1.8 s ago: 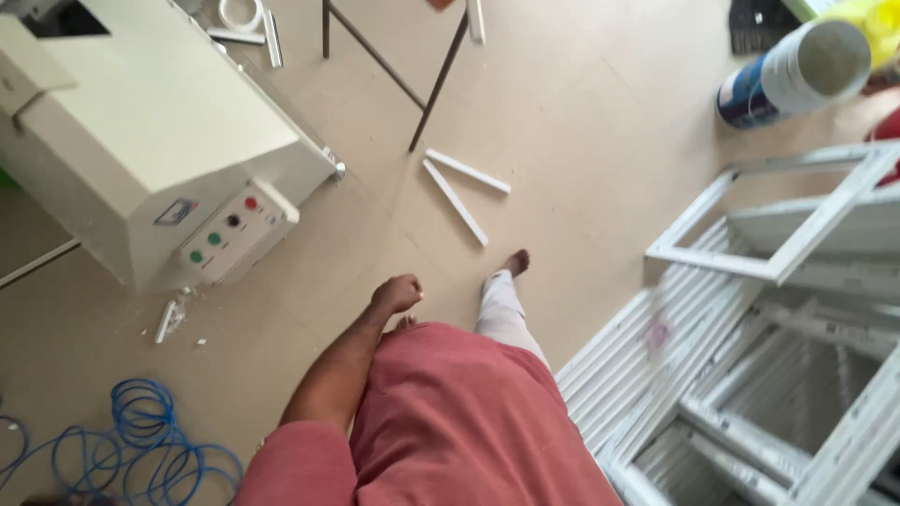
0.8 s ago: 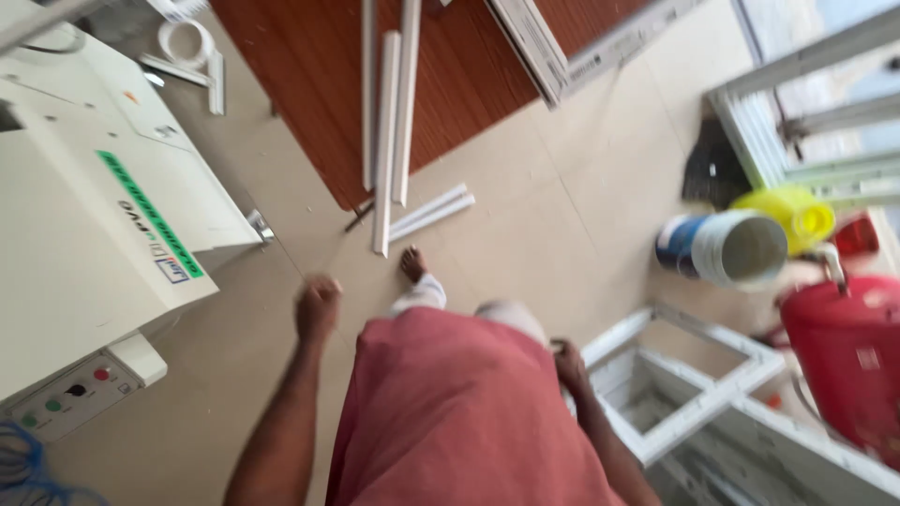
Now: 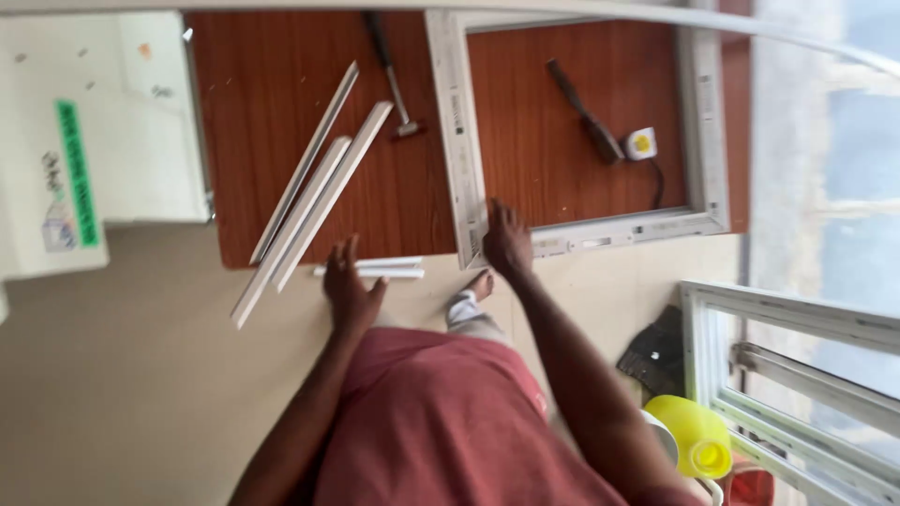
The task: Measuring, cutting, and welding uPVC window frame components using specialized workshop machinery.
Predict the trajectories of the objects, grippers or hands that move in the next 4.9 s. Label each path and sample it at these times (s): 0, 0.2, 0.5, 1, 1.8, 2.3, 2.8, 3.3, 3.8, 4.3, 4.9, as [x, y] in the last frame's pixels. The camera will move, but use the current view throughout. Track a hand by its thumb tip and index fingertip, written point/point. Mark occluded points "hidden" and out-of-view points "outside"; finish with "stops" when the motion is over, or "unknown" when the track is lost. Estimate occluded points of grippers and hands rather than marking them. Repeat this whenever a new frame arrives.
tape measure: [641, 143] [641, 143] [641, 143] [641, 143] [641, 143] [641, 143] [641, 143] [641, 143] [626, 147] [653, 213] [651, 221]
short white glazing bead: [475, 126] [473, 133] [478, 135] [489, 134] [474, 132] [322, 168] [358, 176] [353, 180] [330, 247] hidden hidden
short white glazing bead: [291, 232] [291, 232] [291, 232] [291, 232] [296, 231] [322, 172] [318, 183] [318, 183] hidden hidden hidden
left hand: [387, 276]/[350, 234] [414, 285]/[386, 249] [440, 283]/[424, 255] [431, 274]/[420, 252] [225, 332]/[198, 352] [276, 269]/[253, 275] [334, 285]/[341, 281] [324, 280]/[317, 274] [523, 250]/[511, 236] [615, 227]/[613, 227] [580, 233]/[575, 238]
right hand: [492, 233]/[495, 196] [495, 224]/[497, 193] [490, 238]/[492, 197] [517, 226]/[515, 191] [504, 228]/[507, 220] [375, 242]/[373, 218] [441, 278]/[436, 262] [526, 256]/[520, 244] [613, 166]/[621, 133] [661, 194]/[637, 197] [645, 225]/[630, 220]

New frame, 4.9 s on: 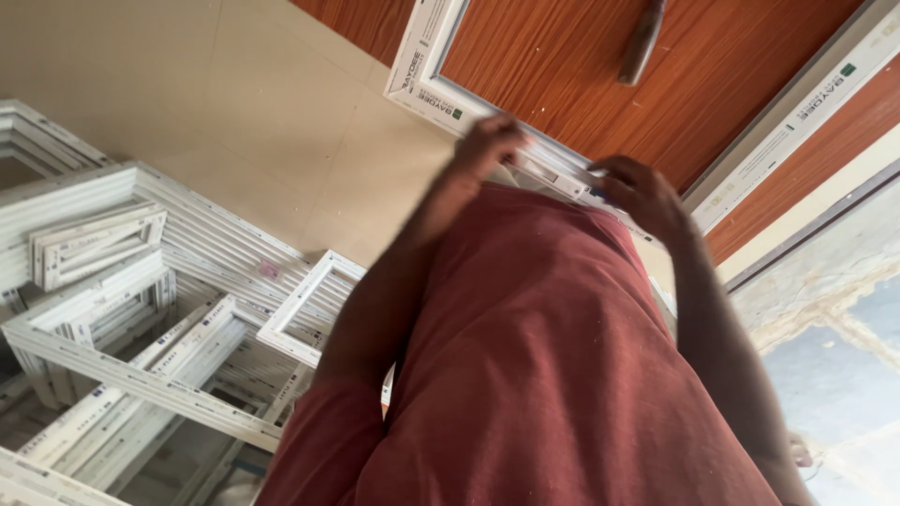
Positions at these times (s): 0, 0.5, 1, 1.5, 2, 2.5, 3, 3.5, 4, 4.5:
tape measure: [607, 184] [703, 221] [685, 219] [684, 215] [731, 238] [722, 230] stops
left hand: [528, 140]/[521, 142] [423, 78]/[423, 69] [422, 73]/[436, 57] [432, 78]/[434, 74] [435, 78]/[436, 73] [428, 76]/[430, 74] stops
right hand: [598, 184]/[596, 168] [683, 216]/[681, 211] [669, 213]/[666, 211] [664, 212]/[664, 205] [702, 229]/[725, 229] [692, 222]/[716, 224] stops

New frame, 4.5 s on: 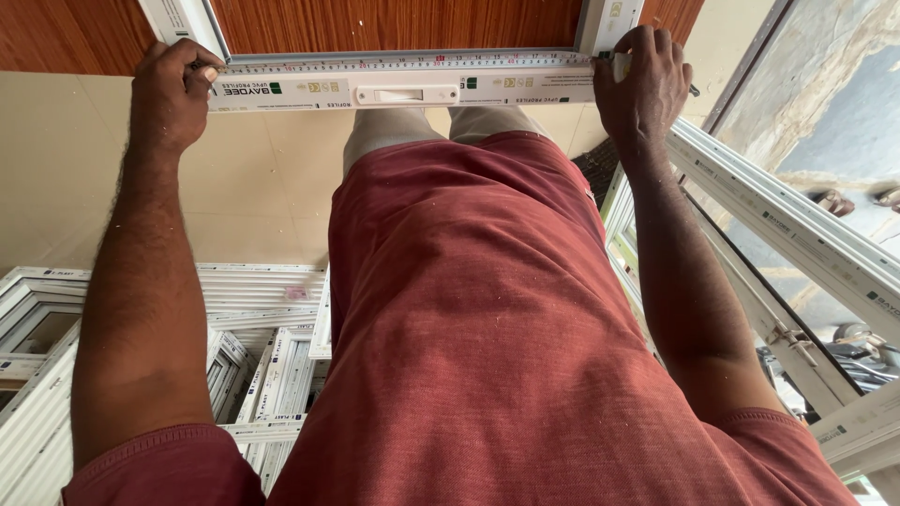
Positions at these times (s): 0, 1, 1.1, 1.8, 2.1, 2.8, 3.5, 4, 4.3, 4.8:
tape measure: [619, 65] [591, 39] [548, 41] outside [311, 80] hidden hidden hidden hidden hidden
left hand: [212, 70]/[215, 67] [159, 26]/outside [168, 67]/[23, 39] [309, 285]/[300, 279] [295, 294]/[291, 285] [212, 323]/[210, 316] outside outside outside outside
right hand: [604, 69]/[627, 53] [573, 46]/[583, 11] [537, 28]/[550, 17] outside [213, 153]/[215, 142] [134, 178]/[140, 165] outside outside outside outside

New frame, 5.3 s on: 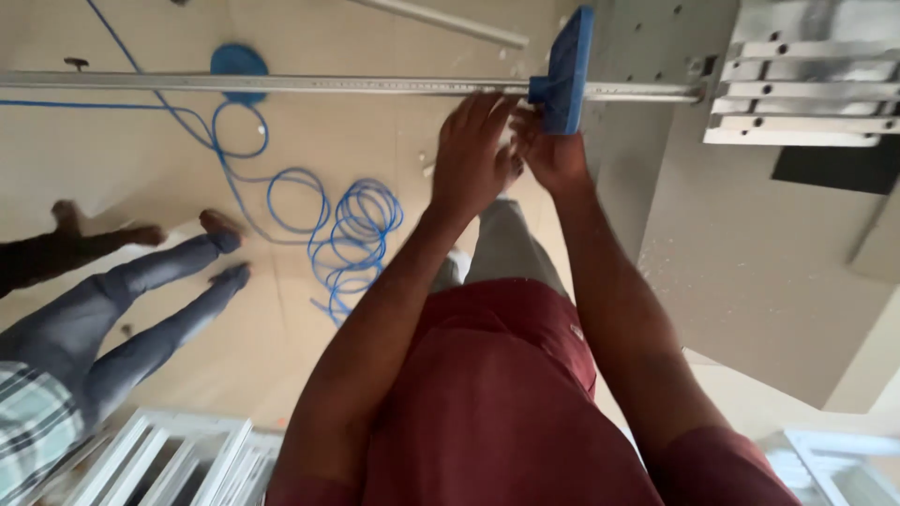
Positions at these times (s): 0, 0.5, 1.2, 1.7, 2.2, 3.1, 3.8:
blue saw length stop plate: [568, 73] [558, 103] [505, 94] [495, 114] [501, 120] [511, 91] [515, 84]
left hand: [511, 144]/[511, 97] [535, 107]/[547, 67] [493, 103]/[499, 67] [488, 106]/[500, 68] [494, 104]/[506, 69] [498, 99]/[503, 67] [499, 93]/[506, 66]
right hand: [559, 107]/[534, 98] [537, 115]/[529, 98] [522, 141]/[523, 120] [489, 152]/[486, 132] [485, 149]/[477, 138] [511, 109]/[497, 98] [517, 100]/[500, 89]

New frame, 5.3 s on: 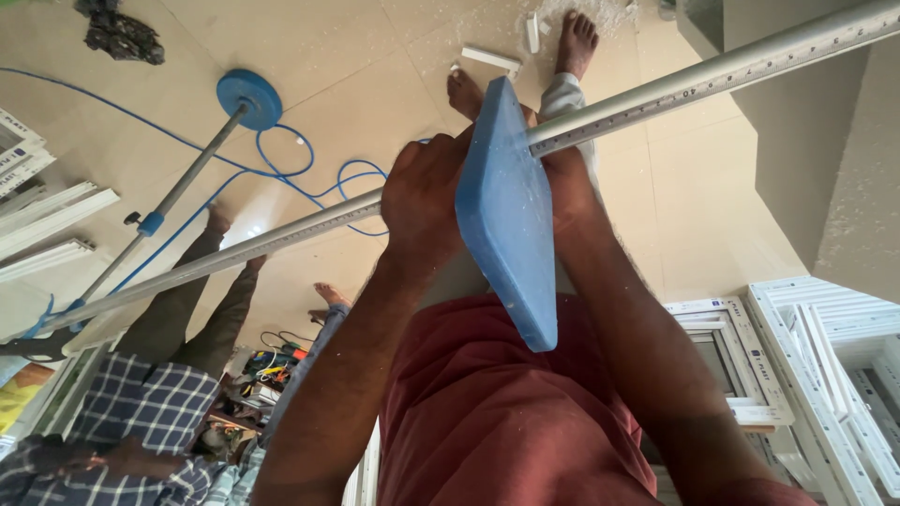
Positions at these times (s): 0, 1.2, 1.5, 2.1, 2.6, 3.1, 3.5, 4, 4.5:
blue saw length stop plate: [506, 211] [506, 207] [505, 205] [500, 203] [494, 196] [504, 197] stops
left hand: [496, 167]/[485, 141] [492, 170]/[486, 149] [488, 169]/[482, 156] [486, 174]/[472, 177] [493, 175]/[474, 165] [485, 306]/[458, 290] [715, 424]/[754, 417] outside outside
right hand: [530, 123]/[492, 111] [536, 122]/[502, 114] [532, 100]/[492, 107] [523, 130]/[489, 109] [520, 110]/[498, 100] [640, 301]/[636, 298] [677, 326]/[679, 312] [824, 362]/[810, 346] outside

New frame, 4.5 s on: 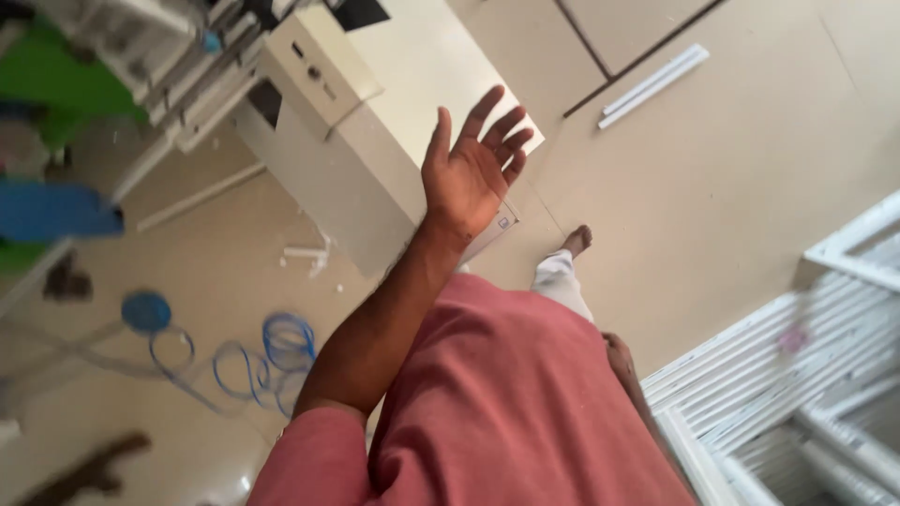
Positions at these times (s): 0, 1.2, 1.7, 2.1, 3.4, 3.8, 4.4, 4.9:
left hand: [444, 108]/[505, 89] [381, 154]/[336, 171] [403, 156]/[370, 191] [396, 125]/[360, 160] outside outside [356, 30]/[345, 34] [344, 25]/[329, 28]
right hand: [599, 338]/[600, 335] outside outside outside outside outside outside outside

